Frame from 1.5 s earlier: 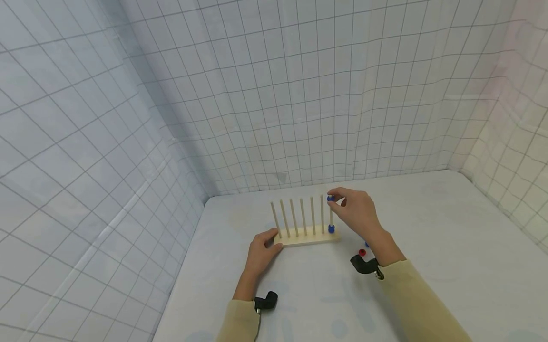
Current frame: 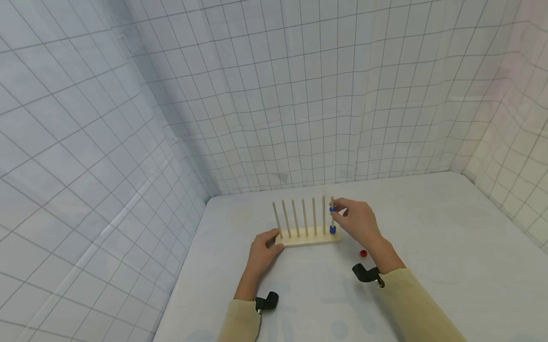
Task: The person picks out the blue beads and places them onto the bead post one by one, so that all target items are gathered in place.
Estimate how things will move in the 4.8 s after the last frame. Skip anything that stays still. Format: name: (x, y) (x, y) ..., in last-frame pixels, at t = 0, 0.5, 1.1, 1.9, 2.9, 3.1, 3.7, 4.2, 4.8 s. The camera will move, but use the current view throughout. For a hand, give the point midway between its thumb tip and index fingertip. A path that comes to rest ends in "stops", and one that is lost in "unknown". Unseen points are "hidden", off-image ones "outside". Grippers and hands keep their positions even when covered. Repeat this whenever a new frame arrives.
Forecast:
blue bead: (332, 209) (332, 213) (332, 218) (332, 225) stops
right hand: (322, 210) (322, 213) (322, 218) (322, 225) (327, 225) (332, 226) (352, 234) (358, 242) (358, 248)

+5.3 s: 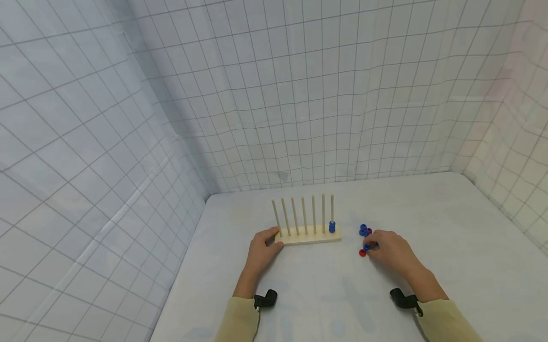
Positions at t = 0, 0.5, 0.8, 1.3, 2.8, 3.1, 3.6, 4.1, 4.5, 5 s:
blue bead: (366, 247) (368, 245) (368, 241) (368, 236) (354, 216) (351, 211) (346, 204) (342, 200) (337, 194) (333, 192)
right hand: (357, 250) (358, 246) (359, 243) (358, 238) (344, 217) (342, 212) (336, 205) (332, 199) (328, 194) (323, 191)

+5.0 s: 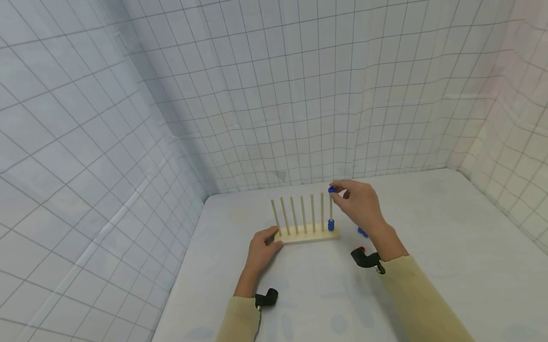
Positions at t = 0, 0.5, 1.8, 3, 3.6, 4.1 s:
blue bead: (331, 190) (330, 191) (330, 198) (331, 206) (330, 211) (331, 215)
right hand: (322, 190) (320, 191) (321, 198) (322, 206) (322, 210) (321, 214)

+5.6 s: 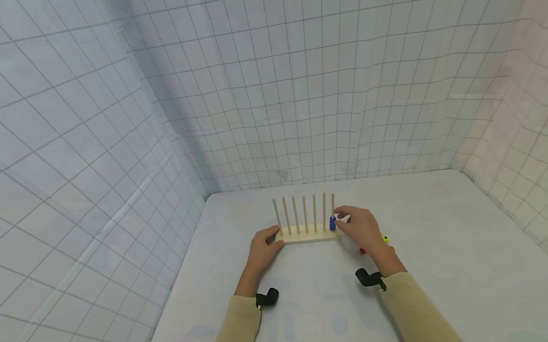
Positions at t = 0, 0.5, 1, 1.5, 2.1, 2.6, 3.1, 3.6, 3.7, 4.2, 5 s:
blue bead: hidden hidden hidden (366, 233) (365, 235) (365, 237) (365, 237) (364, 232) (364, 231) (364, 224) (358, 212)
right hand: (326, 217) (339, 218) (353, 224) (356, 229) (356, 236) (355, 238) (355, 238) (355, 233) (355, 232) (354, 224) (346, 213)

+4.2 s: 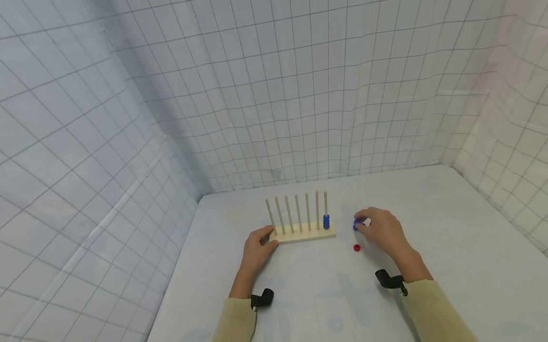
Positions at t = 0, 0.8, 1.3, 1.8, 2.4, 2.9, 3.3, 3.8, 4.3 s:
blue bead: (357, 221) (351, 210) (347, 205) (342, 201) (338, 195) (333, 191) (329, 188) stops
right hand: (347, 222) (339, 211) (336, 207) (332, 202) (327, 195) (322, 191) (318, 188) (315, 189) (314, 191)

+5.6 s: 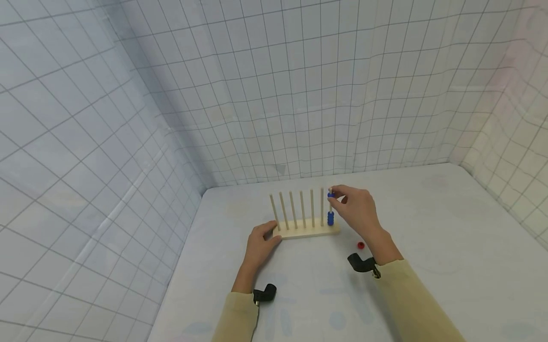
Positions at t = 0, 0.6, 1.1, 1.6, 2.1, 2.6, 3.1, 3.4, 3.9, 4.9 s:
blue bead: (330, 195) (330, 200) (330, 204) (331, 208) stops
right hand: (320, 194) (321, 199) (321, 204) (321, 208) (321, 211) (327, 208) (346, 211) (357, 217) (365, 228) (359, 239)

